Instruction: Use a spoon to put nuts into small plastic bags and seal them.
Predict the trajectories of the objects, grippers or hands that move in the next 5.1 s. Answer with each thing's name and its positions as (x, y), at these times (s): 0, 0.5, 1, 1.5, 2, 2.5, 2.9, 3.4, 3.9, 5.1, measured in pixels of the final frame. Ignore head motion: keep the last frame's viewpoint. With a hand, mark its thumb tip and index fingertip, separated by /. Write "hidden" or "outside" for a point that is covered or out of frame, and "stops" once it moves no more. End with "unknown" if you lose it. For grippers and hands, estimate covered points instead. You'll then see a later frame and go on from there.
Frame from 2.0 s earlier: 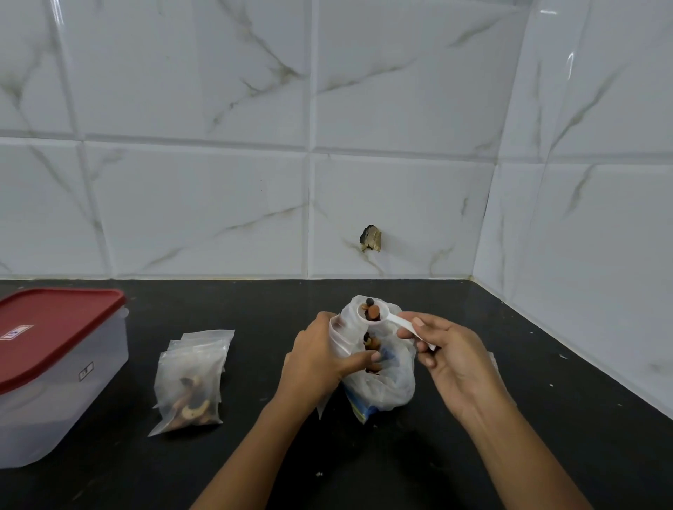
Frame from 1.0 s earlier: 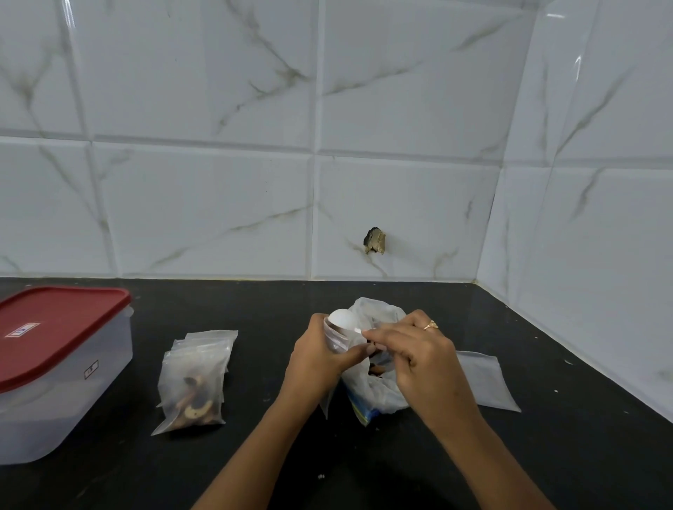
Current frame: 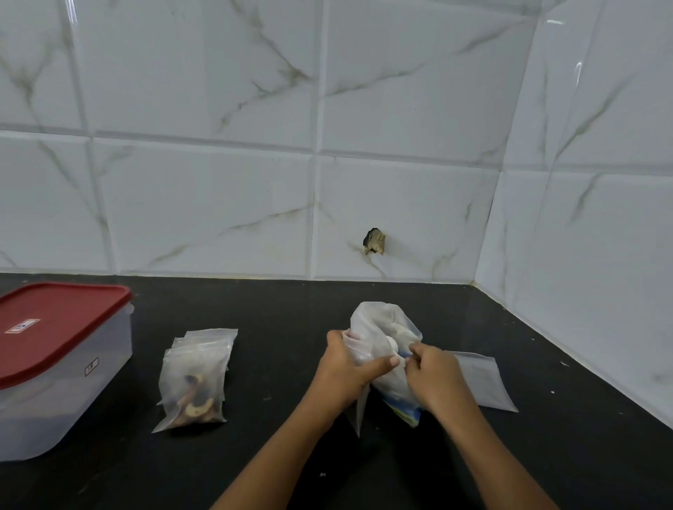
large white plastic bag of nuts: (386, 360) (402, 354) stops
small clear zip bag: (359, 381) (321, 357) (316, 364) (312, 363) (313, 365) (312, 364) (313, 364) (314, 367) (317, 367) (195, 395)
left hand: (396, 354)/(357, 329) (350, 354)/(310, 307) (304, 338)/(302, 332) (297, 333)/(298, 334) (303, 335)/(303, 334) (303, 335)/(304, 333) (304, 333)/(306, 335) (304, 346)/(300, 350) (292, 338)/(292, 343) (162, 364)/(166, 366)
right hand: (411, 349)/(404, 347) (323, 343)/(322, 341) (330, 335)/(322, 326) (317, 336)/(316, 334) (313, 338)/(314, 337) (316, 336)/(317, 336) (314, 337)/(312, 339) (322, 341)/(326, 343) (325, 338)/(331, 340) (205, 388)/(224, 350)

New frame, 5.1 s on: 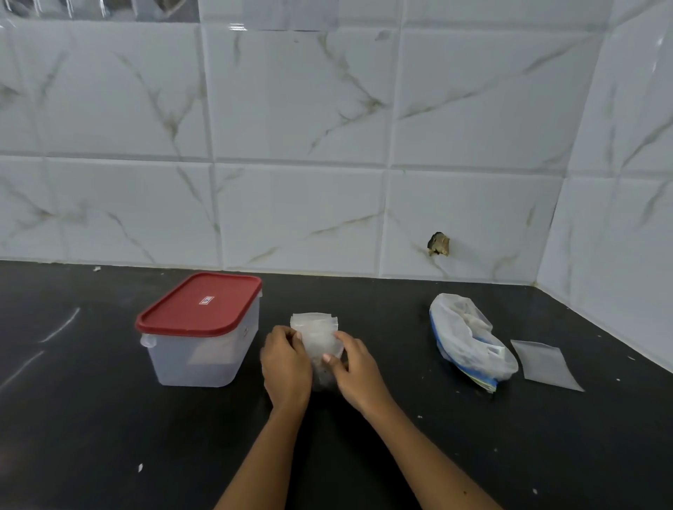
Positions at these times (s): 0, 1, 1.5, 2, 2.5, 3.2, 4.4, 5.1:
small clear zip bag: (545, 364) (545, 364) (545, 364) (544, 365) (546, 355) (456, 329) (430, 355) (436, 376)
left hand: (294, 332)/(295, 334) (384, 317)/(376, 292) (490, 313)/(486, 291) (540, 347)/(520, 323) (561, 338)/(525, 305) (481, 329)/(462, 279) (477, 334)/(443, 317) (478, 358)/(449, 339)
right hand: (326, 350)/(333, 326) (398, 327)/(397, 305) (516, 324)/(504, 309) (574, 358)/(560, 337) (566, 339)/(568, 320) (452, 321)/(453, 310) (486, 331)/(482, 327) (483, 340)/(476, 340)

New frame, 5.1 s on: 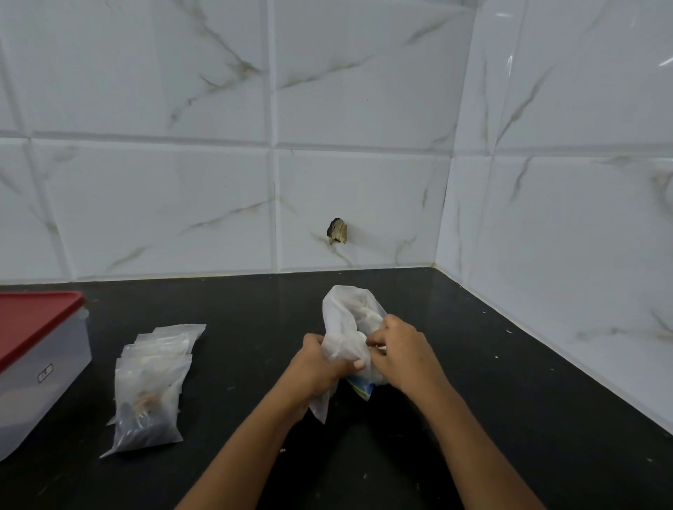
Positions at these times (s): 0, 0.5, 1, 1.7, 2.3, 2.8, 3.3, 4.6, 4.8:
white plastic measuring spoon: (370, 345) (361, 347) (361, 352) (363, 352) (353, 359) (358, 359) (353, 357) (357, 320) (351, 332)
small clear zip bag: (323, 384) (312, 368) (310, 365) (308, 376) (313, 371) (320, 381) (328, 379) (311, 359) (311, 350)
left hand: (361, 359)/(333, 340) (334, 345)/(316, 330) (320, 347)/(307, 333) (336, 351)/(309, 335) (329, 346)/(304, 331) (356, 377)/(321, 331) (364, 369)/(326, 332) (364, 355)/(338, 324) (357, 344)/(334, 324)
right hand: (366, 337)/(363, 337) (358, 338)/(354, 339) (364, 337)/(363, 350) (372, 344)/(369, 358) (356, 343)/(346, 347) (370, 351)/(364, 366) (364, 347)/(355, 357) (369, 320)/(356, 320) (359, 326)/(347, 328)

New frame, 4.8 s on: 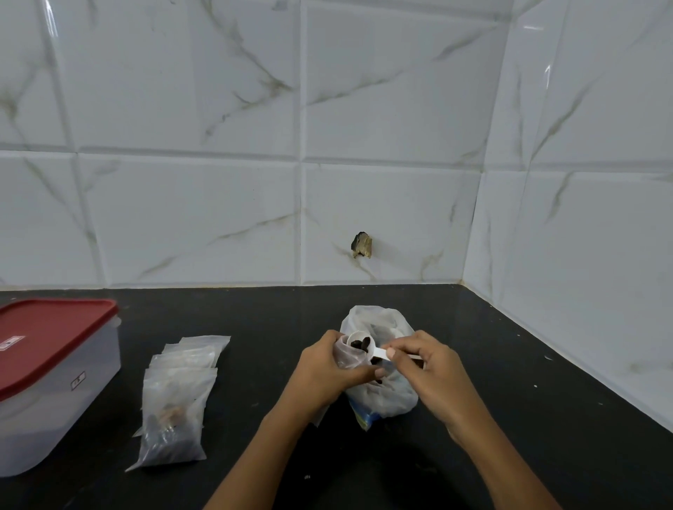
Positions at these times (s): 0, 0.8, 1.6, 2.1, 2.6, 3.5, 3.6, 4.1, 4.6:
white plastic measuring spoon: (380, 352) (394, 328) (384, 347) (386, 347) (379, 354) (376, 360) (378, 359) (379, 360) (388, 359)
small clear zip bag: (339, 370) (336, 367) (328, 389) (338, 389) (336, 390) (334, 382) stops
left hand: (386, 366)/(362, 343) (377, 352)/(350, 326) (362, 371)/(341, 356) (368, 380)/(360, 359) (366, 378)/(355, 352) (367, 369)/(352, 345) (374, 368)/(358, 341) (372, 369)/(353, 341) (376, 366)/(357, 340)
right hand: (389, 346)/(375, 348) (400, 330)/(398, 331) (389, 347)/(383, 351) (392, 345)/(383, 345) (387, 350)/(374, 352) (385, 354)/(375, 359) (388, 354)/(374, 358) (388, 353)/(373, 356) (394, 358)/(384, 365)

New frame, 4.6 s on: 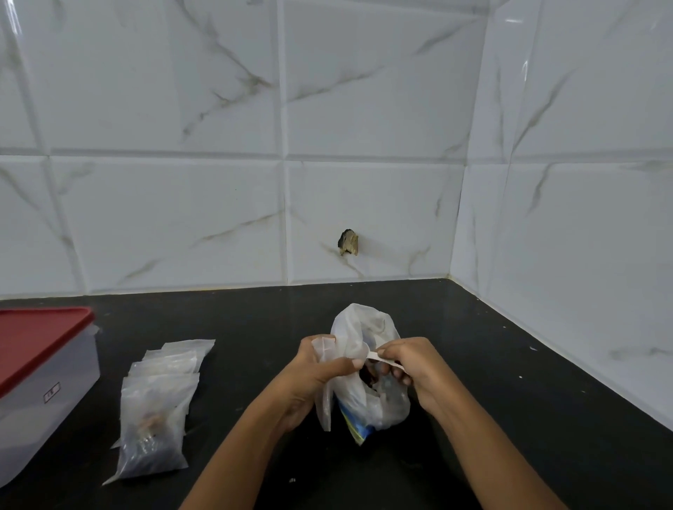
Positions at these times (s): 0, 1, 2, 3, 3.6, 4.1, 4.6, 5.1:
white plastic measuring spoon: (374, 356) (388, 320) (353, 324) (381, 366) (386, 350) (375, 365) (369, 366) (376, 368)
small clear zip bag: (324, 384) (320, 370) (320, 366) (332, 391) (322, 378) (323, 379) (327, 378) (331, 381)
left hand: (362, 364)/(342, 339) (369, 359)/(334, 313) (357, 348)/(330, 319) (339, 350)/(312, 349) (331, 343)/(309, 341) (337, 342)/(310, 344) (344, 338)/(321, 339) (349, 336)/(327, 331)
right hand: (381, 355)/(371, 362) (403, 318)/(386, 323) (359, 325)/(353, 323) (383, 353)/(382, 358) (390, 344)/(388, 346) (376, 354)/(372, 358) (372, 353)/(367, 357) (379, 367)/(374, 371)

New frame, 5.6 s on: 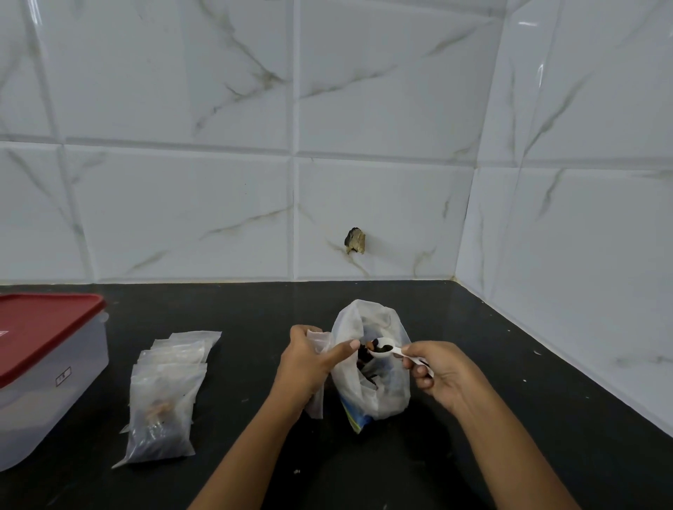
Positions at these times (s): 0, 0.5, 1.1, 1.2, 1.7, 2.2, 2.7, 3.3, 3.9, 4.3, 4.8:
white plastic measuring spoon: (396, 351) (371, 326) (347, 337) (347, 337) (362, 325) (376, 356) (384, 357) (395, 358) stops
large white plastic bag of nuts: (371, 363) (371, 363) (371, 363) (371, 363) (371, 363) (371, 362) (379, 357) (386, 352) stops
small clear zip bag: (317, 373) (324, 363) (319, 369) (317, 369) (322, 364) (321, 368) (326, 366) (271, 366) (278, 373) stops
left hand: (359, 335)/(323, 326) (369, 357)/(339, 320) (358, 346)/(336, 322) (359, 345)/(336, 320) (365, 344)/(333, 314) (347, 340)/(317, 309) (314, 331)/(317, 328) (262, 332)/(267, 331) (273, 340)/(281, 341) (274, 339)/(275, 347) (273, 337)/(265, 348)
right hand: (403, 353)/(398, 357) (378, 328)/(368, 332) (359, 342)/(353, 349) (358, 338)/(354, 346) (370, 327)/(362, 329) (382, 350)/(375, 341) (375, 318)/(366, 312) (275, 336)/(275, 333) (280, 343)/(278, 346) (288, 340)/(288, 345) (294, 336)/(292, 337)

